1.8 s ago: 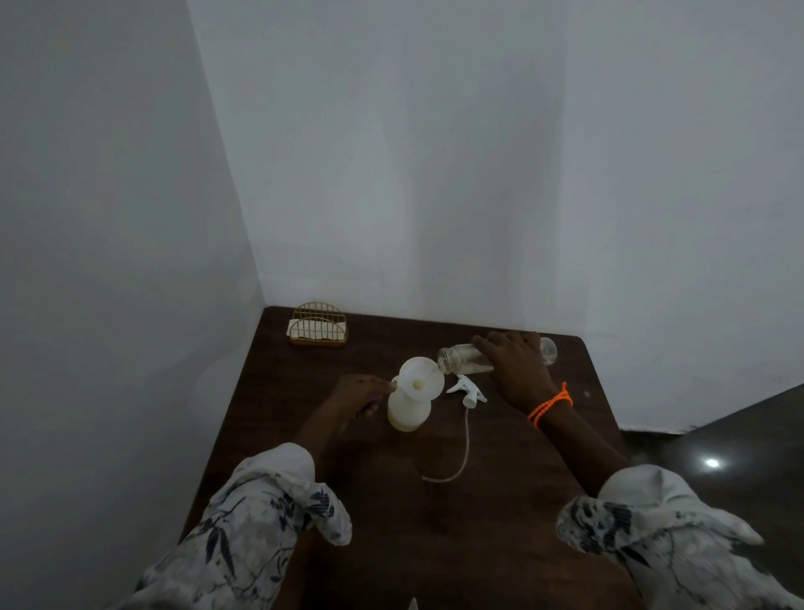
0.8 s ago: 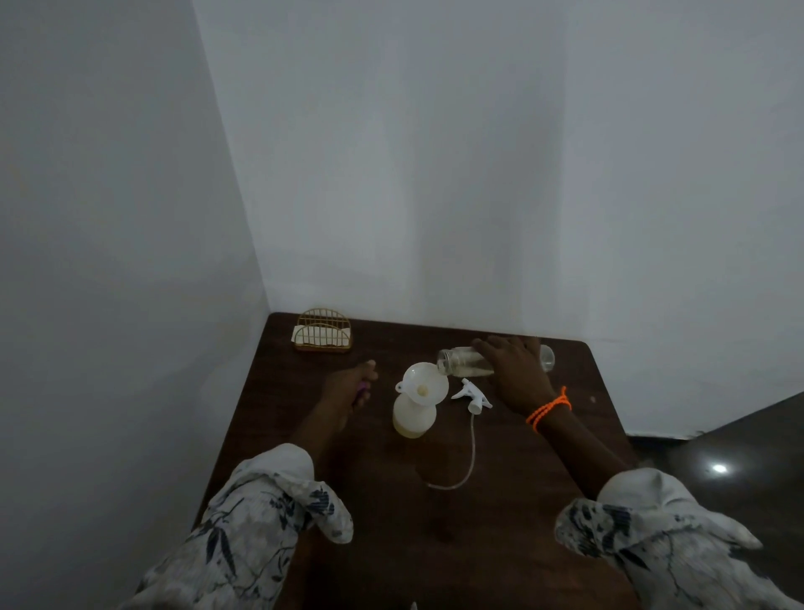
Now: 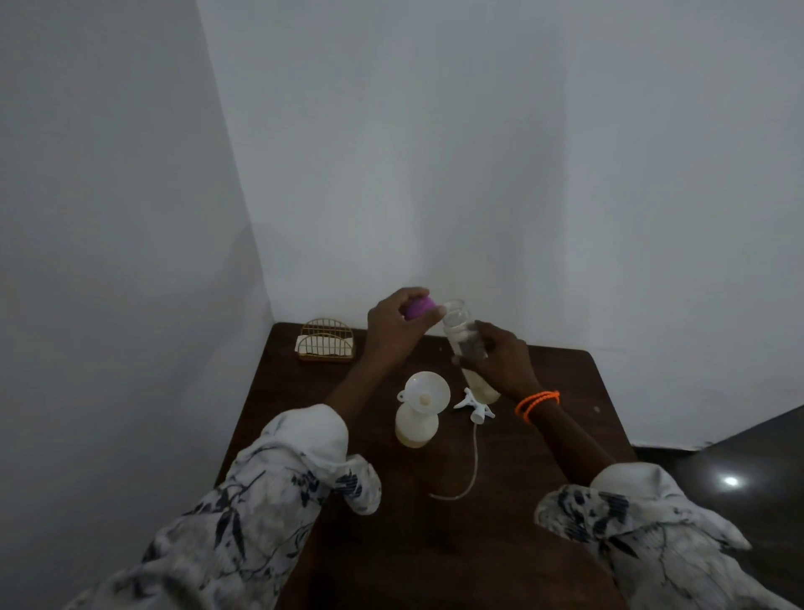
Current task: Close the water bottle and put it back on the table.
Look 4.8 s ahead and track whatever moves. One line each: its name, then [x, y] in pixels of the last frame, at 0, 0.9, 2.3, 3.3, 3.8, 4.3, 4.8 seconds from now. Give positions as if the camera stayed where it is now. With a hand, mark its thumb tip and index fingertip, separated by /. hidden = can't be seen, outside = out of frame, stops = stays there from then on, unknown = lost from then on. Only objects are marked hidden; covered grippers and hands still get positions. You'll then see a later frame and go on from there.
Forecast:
clear water bottle: [470, 350] [452, 335] [436, 320] [425, 313] [413, 300] [404, 318] [397, 327]
purple bottle cap: [418, 307] [440, 276] [436, 262] [416, 254] [408, 250] [409, 286] [401, 296]
left hand: [440, 310]/[425, 293] [460, 288]/[444, 253] [414, 250]/[425, 258] [431, 260]/[408, 251] [415, 260]/[404, 246] [420, 299]/[403, 284] [410, 309]/[395, 296]
right hand: [453, 363]/[468, 329] [438, 338]/[453, 305] [426, 318]/[439, 288] [408, 310]/[426, 279] [403, 301]/[411, 279] [401, 313]/[406, 291] [395, 322]/[399, 300]

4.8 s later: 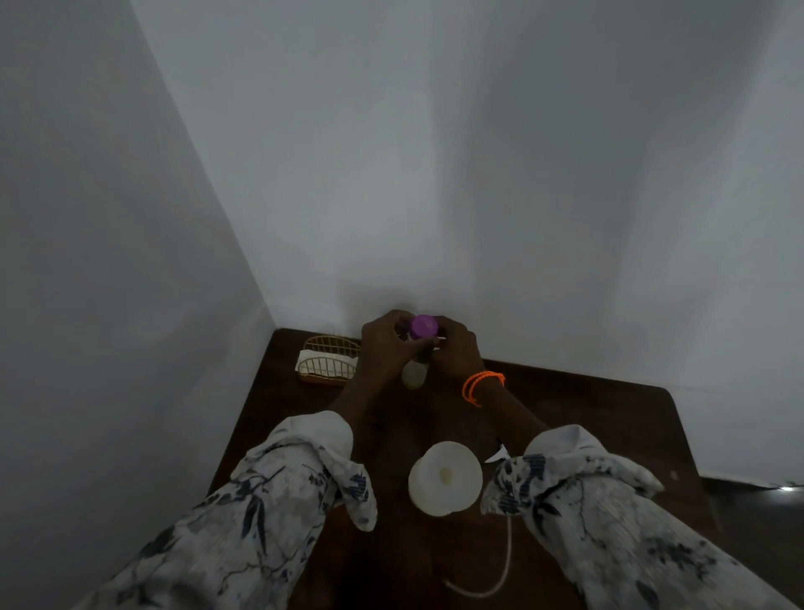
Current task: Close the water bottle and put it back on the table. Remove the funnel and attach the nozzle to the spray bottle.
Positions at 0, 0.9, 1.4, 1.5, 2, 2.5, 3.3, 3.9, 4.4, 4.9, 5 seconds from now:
white funnel: [450, 475] [450, 475] [454, 469] [456, 467] [472, 446] [475, 397] [458, 385] stops
translucent spray bottle: [428, 496] [428, 496] [428, 496] [428, 496] [428, 496] [428, 496] [428, 496] [428, 496] [438, 482] [425, 476] [420, 475]
white spray nozzle with tube: [500, 455] [500, 455] [500, 455] [500, 455] [500, 455] [500, 455] [500, 455] [500, 455] [522, 451] [548, 446] [560, 433]
left hand: [434, 343]/[415, 322] [411, 448]/[410, 456] [425, 470]/[425, 467] [425, 468]/[425, 465] [434, 439]/[438, 435] [452, 406]/[454, 402] [444, 410]/[443, 403] [415, 485]/[423, 446] [458, 518]/[430, 437] [443, 514]/[415, 439] [438, 514]/[411, 437]
right hand: [414, 356]/[421, 325] [475, 440]/[472, 435] [479, 453]/[475, 444] [479, 451]/[476, 442] [497, 428]/[493, 424] [498, 384]/[489, 402] [464, 401]/[472, 378] [526, 449]/[532, 459] unknown

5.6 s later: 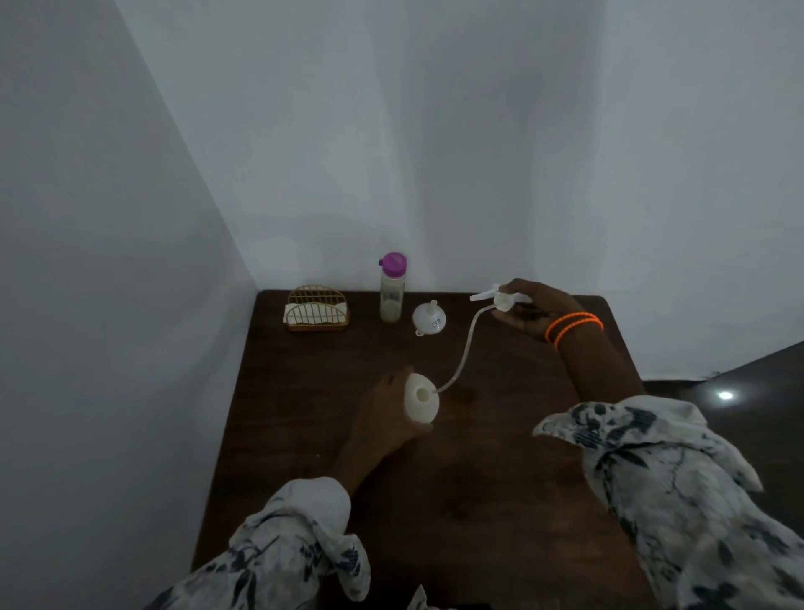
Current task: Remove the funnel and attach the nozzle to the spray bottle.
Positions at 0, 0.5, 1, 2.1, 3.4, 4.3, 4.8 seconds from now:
translucent spray bottle: [420, 399] [426, 398] [432, 385] [439, 377] [441, 370] [427, 360] [430, 377]
white spray nozzle with tube: [501, 297] [498, 274] [443, 332] [446, 330] [454, 323] [434, 324] [425, 334]
left hand: [435, 429]/[407, 365] [440, 424]/[413, 360] [455, 406]/[424, 349] [464, 396]/[442, 350] [461, 383]/[441, 340] [446, 374]/[419, 335] [452, 394]/[426, 345]
right hand: [500, 288]/[498, 288] [492, 288]/[498, 284] [438, 354]/[447, 332] [433, 355]/[457, 350] [433, 353]/[456, 346] [439, 380]/[453, 341] [431, 352]/[450, 339]

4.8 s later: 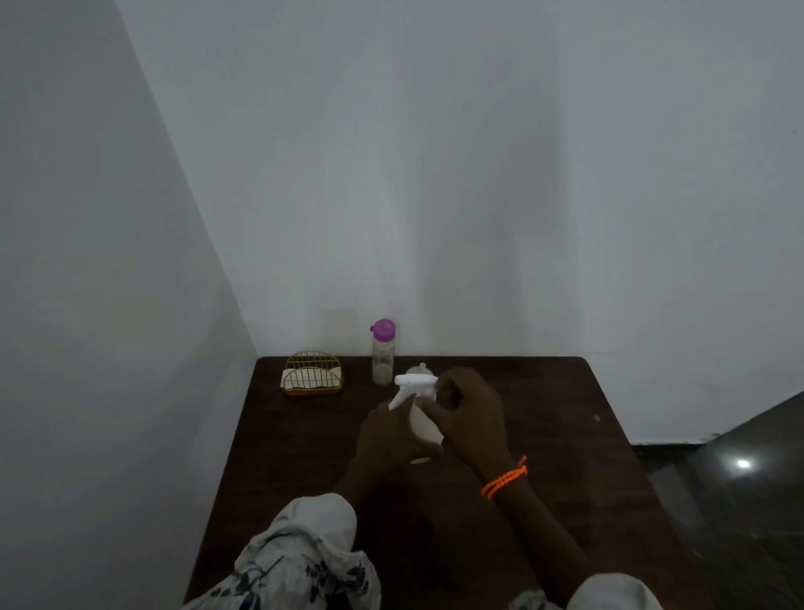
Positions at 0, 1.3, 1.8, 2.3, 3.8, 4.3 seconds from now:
translucent spray bottle: [422, 429] [426, 424] [421, 425] [426, 432] [487, 565] [466, 568]
white spray nozzle with tube: [415, 385] [429, 371] [425, 370] [435, 369] [507, 485] [444, 477]
left hand: [443, 444]/[418, 399] [447, 437]/[422, 396] [438, 426]/[419, 401] [449, 448]/[419, 396] [513, 604]/[488, 555] [487, 579]/[459, 525]
right hand: [421, 401]/[437, 389] [412, 401]/[435, 391] [409, 395]/[425, 390] [416, 394]/[425, 381] [484, 474]/[498, 503] [424, 488]/[438, 489]

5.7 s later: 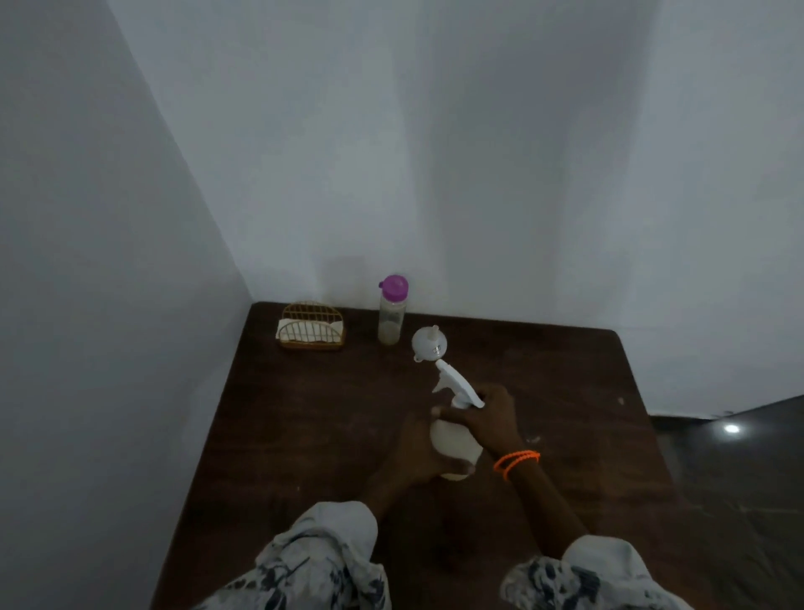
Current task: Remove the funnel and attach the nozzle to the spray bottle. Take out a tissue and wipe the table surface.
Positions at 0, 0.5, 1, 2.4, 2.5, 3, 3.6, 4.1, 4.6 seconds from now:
translucent spray bottle: [455, 447] [482, 365] [483, 347] stops
white spray nozzle with tube: [459, 385] [498, 325] [498, 315] stops
white tissue: [310, 331] [310, 331] [310, 331] [310, 331] [312, 329] [314, 324] [328, 296] [363, 366] [355, 368]
right hand: [435, 414]/[456, 413] [480, 347]/[496, 334] [481, 335]/[499, 320] [327, 353]/[331, 328] [326, 353]/[331, 329] [332, 352]/[340, 325] [338, 326]/[343, 313] [386, 377]/[383, 363] [365, 391]/[363, 367]

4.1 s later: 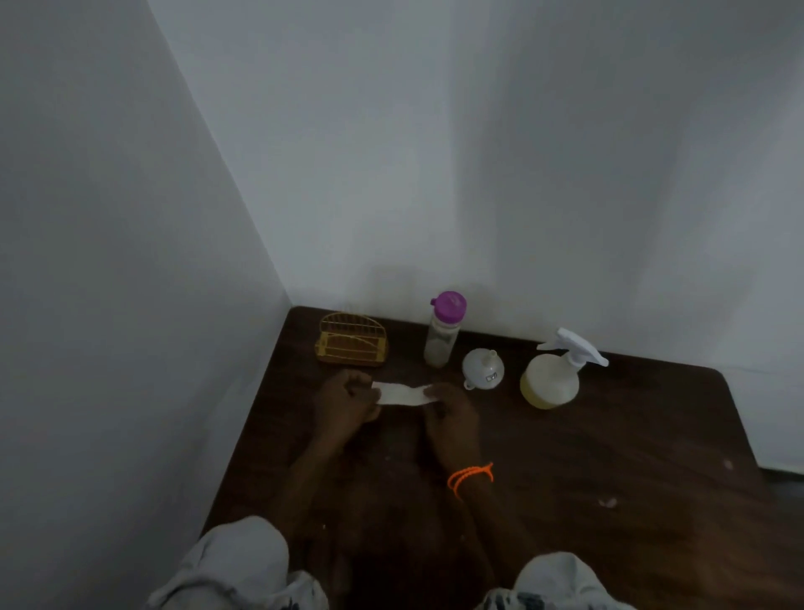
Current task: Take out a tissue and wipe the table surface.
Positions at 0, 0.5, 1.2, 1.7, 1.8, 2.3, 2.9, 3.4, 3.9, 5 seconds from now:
white tissue: [402, 394] [394, 392] [381, 385] [350, 452] [349, 476] [389, 529] [404, 400] [344, 448] [369, 597] [440, 394]
left hand: [377, 390]/[370, 378] [384, 424]/[381, 398] [365, 417]/[365, 393] [333, 502]/[331, 471] [327, 532]/[331, 495] [367, 605]/[371, 560] [375, 424]/[389, 398] [309, 493]/[322, 463] outside [411, 412]/[425, 389]
right hand: [429, 409]/[426, 393] [402, 422]/[402, 392] [378, 414]/[381, 381] [342, 502]/[349, 455] [347, 533]/[349, 485] [390, 599]/[391, 539] [403, 427]/[404, 399] [346, 486]/[343, 451] outside/[372, 605] [434, 421]/[438, 396]

